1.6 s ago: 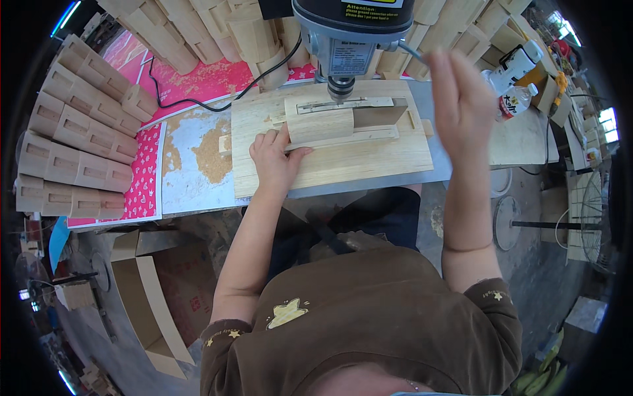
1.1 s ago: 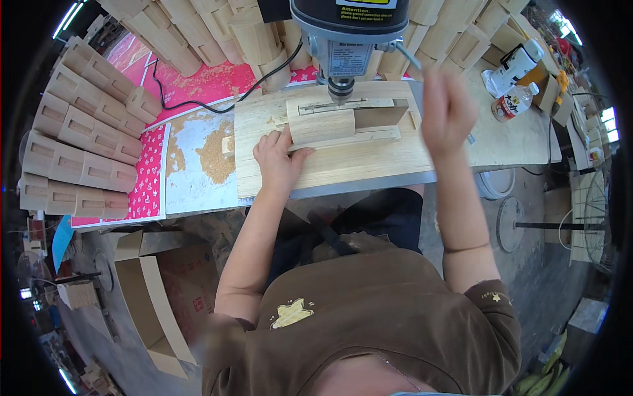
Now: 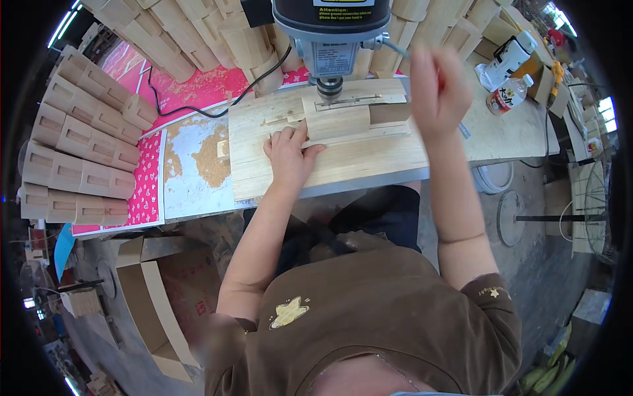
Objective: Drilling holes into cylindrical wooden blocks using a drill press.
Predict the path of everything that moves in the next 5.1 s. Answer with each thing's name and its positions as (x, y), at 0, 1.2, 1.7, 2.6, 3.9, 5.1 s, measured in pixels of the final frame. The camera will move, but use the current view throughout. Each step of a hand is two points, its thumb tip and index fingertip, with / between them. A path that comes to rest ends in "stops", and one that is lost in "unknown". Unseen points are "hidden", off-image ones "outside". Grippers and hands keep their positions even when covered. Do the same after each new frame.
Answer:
cylindrical wooden block: (337, 117) (293, 148) (324, 116) (318, 120) hidden (133, 108)
wooden jig with metal guide strip: (389, 114) (362, 133) (370, 112) (372, 116) hidden (367, 151)
drill press feed lever: (398, 49) hidden hidden (400, 60) (393, 68) hidden
left hand: (322, 148)/(307, 123) (274, 128)/(273, 149) (320, 155)/(292, 122) (306, 152)/(288, 124) unknown
right hand: (405, 53)/(407, 51) (377, 126)/(379, 112) (372, 115)/(368, 91) (405, 88)/(401, 88) (391, 96)/(390, 96) (409, 156)/(411, 144)

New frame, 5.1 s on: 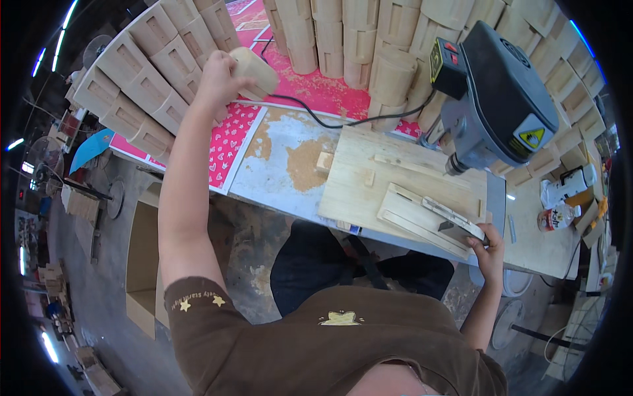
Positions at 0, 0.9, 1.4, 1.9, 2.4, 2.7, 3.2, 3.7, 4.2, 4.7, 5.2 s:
cylindrical wooden block: (253, 73) (237, 52) stops
cylindrical wooden block: (394, 75) (394, 75) (380, 68) (377, 198) (419, 204) (419, 192) (417, 178) (415, 180) (416, 180) (434, 187) (405, 185)
wooden jig with metal guide strip: (438, 222) (435, 226) (435, 222) (437, 217) (449, 214) (455, 202) (458, 195) (456, 196) (456, 196) (473, 202) (454, 191)
drill press feed lever: hidden hidden hidden hidden hidden hidden hidden (530, 158) (502, 176) (535, 138) (480, 170)
left hand: (249, 84)/(235, 71) (304, 46)/(289, 28) (395, 92)/(366, 64) (360, 214)/(377, 175) (398, 221)/(407, 173) (400, 215)/(391, 186) (389, 202)/(389, 174) (390, 202)/(392, 174) (389, 201)/(392, 174) (402, 204)/(403, 178) (394, 201)/(391, 188)
right hand: (468, 241)/(474, 232) (466, 247)/(471, 237) (463, 241)/(469, 231) (465, 226)/(469, 215) (462, 217)/(463, 204) (461, 203)/(465, 189) (489, 177)/(501, 159) (548, 148)/(542, 145) (490, 196)/(489, 197) (545, 101)/(537, 96) (464, 198)/(471, 194)

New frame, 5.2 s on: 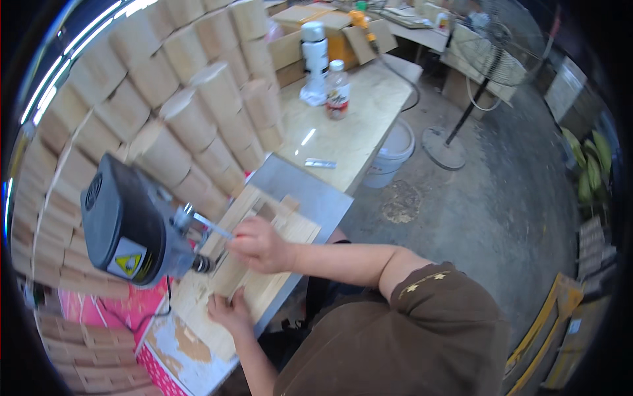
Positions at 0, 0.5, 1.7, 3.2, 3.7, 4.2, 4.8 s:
cylindrical wooden block: (228, 275) (226, 263) (214, 329) (223, 265) (224, 268) (224, 267) (234, 254)
wooden jig with metal guide strip: (255, 223) (247, 233) (251, 264) (250, 234) (249, 235) (251, 233) (259, 222)
drill press feed lever: (213, 227) (167, 190) hidden hidden (200, 211) (211, 213) (196, 210)
left hand: (241, 289)/(228, 287) (237, 284)/(224, 278) (192, 334)/(203, 338) (238, 294)/(211, 286) (238, 294)/(212, 287) (238, 294)/(216, 289) (245, 282)/(220, 272)
right hand: (235, 252)/(232, 246) (127, 156)/(142, 157) (263, 236)/(252, 226) (193, 101)/(184, 106) (214, 208)/(217, 206) (232, 223)/(228, 223) (198, 195)/(203, 195)

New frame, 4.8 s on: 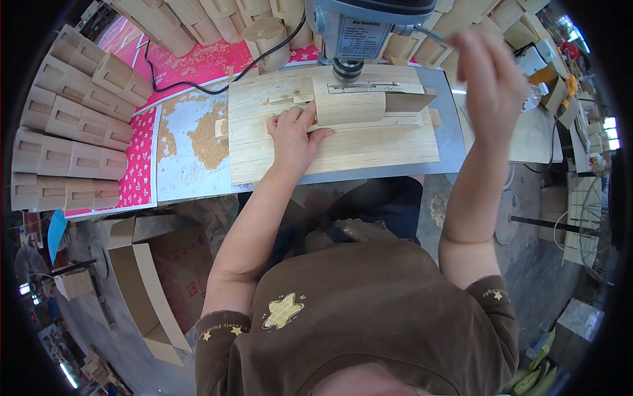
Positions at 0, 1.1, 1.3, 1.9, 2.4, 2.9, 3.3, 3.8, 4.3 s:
cylindrical wooden block: (350, 101) (349, 98) (320, 116) (266, 150) (322, 132) (349, 100) (329, 101) stops
wooden jig with metal guide strip: (404, 103) (403, 102) (378, 115) (372, 130) (379, 127) (400, 105) (386, 104) stops
drill press feed lever: (433, 36) hidden hidden hidden hidden hidden hidden (456, 16) (426, 57)
left hand: (330, 132)/(320, 102) (332, 130)/(321, 106) (304, 144)/(294, 123) (228, 137)/(233, 156) (279, 109)/(284, 133) (336, 146)/(312, 106) (309, 137)/(296, 107) stops
right hand: (465, 35)/(452, 37) (415, 53)/(415, 52) (399, 109)/(404, 96) (411, 127)/(412, 112) (402, 122)/(402, 109) (407, 103)/(410, 87) (421, 76)/(430, 52) outside (412, 89)/(407, 83)

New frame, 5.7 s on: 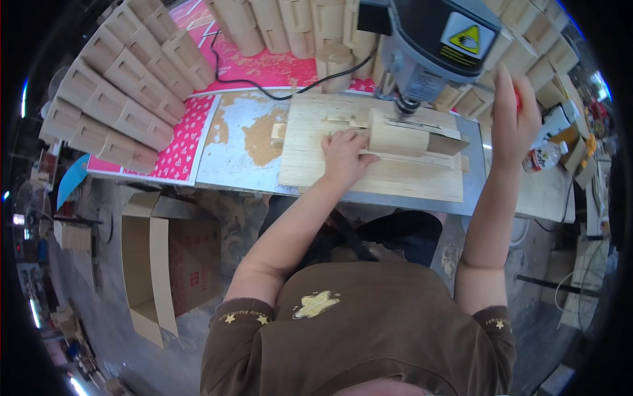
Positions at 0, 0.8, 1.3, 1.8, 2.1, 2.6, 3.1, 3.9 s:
cylindrical wooden block: (398, 135) (339, 134) (174, 67) (169, 20) stops
cylindrical wooden block: (335, 67) (335, 67) (335, 67) (335, 67) (335, 67) (336, 66) (312, 45) (328, 164)
wooden jig with metal guide strip: (442, 145) (413, 160) (390, 185) (392, 190) (392, 191) (387, 185) (388, 184) (399, 176)
left hand: (375, 160)/(369, 134) (318, 149)/(307, 128) (170, 69)/(160, 54) (163, 17)/(160, 11) (169, 15)/(164, 9) (341, 81)/(324, 57) (313, 60)/(300, 29) (352, 154)/(347, 134)
right hand: (494, 77)/(487, 77) (449, 169)/(450, 153) (430, 188)/(431, 177) (431, 197)/(434, 184) (431, 199)/(433, 186) (426, 195)/(428, 182) (425, 193)/(426, 179) (433, 173)/(433, 159)

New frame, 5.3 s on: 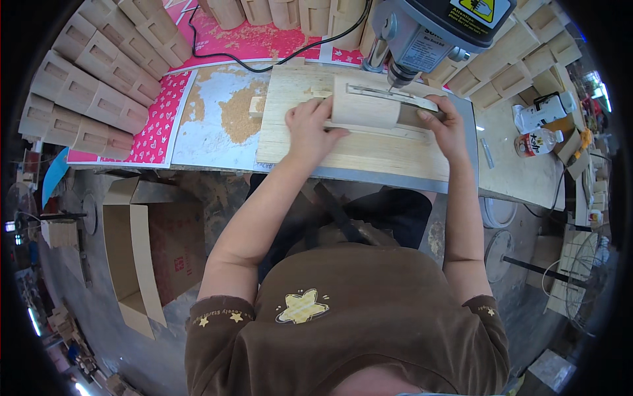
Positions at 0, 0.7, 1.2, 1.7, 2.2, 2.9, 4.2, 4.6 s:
cylindrical wooden block: (366, 104) (363, 105) (363, 104) (388, 110) (388, 109) (391, 107) (325, 140) (381, 134)
wooden jig with metal guide strip: (412, 116) (413, 118) (411, 118) (435, 123) (426, 120) (437, 122) (391, 149) (421, 145)
drill press feed lever: hidden (494, 35) (458, 81) (458, 82) (459, 83) hidden hidden hidden
left hand: (347, 135)/(335, 97) (338, 135)/(335, 103) (338, 134)/(334, 105) (360, 136)/(357, 103) (360, 136)/(357, 103) (364, 131)/(354, 109) (302, 119)/(293, 137) (360, 149)/(342, 122)
right hand: (420, 114)/(424, 100) outside/(498, 6) (442, 106)/(438, 101) outside (444, 109)/(444, 106) outside/(474, 3) (424, 148)/(428, 132) (426, 145)/(432, 127)

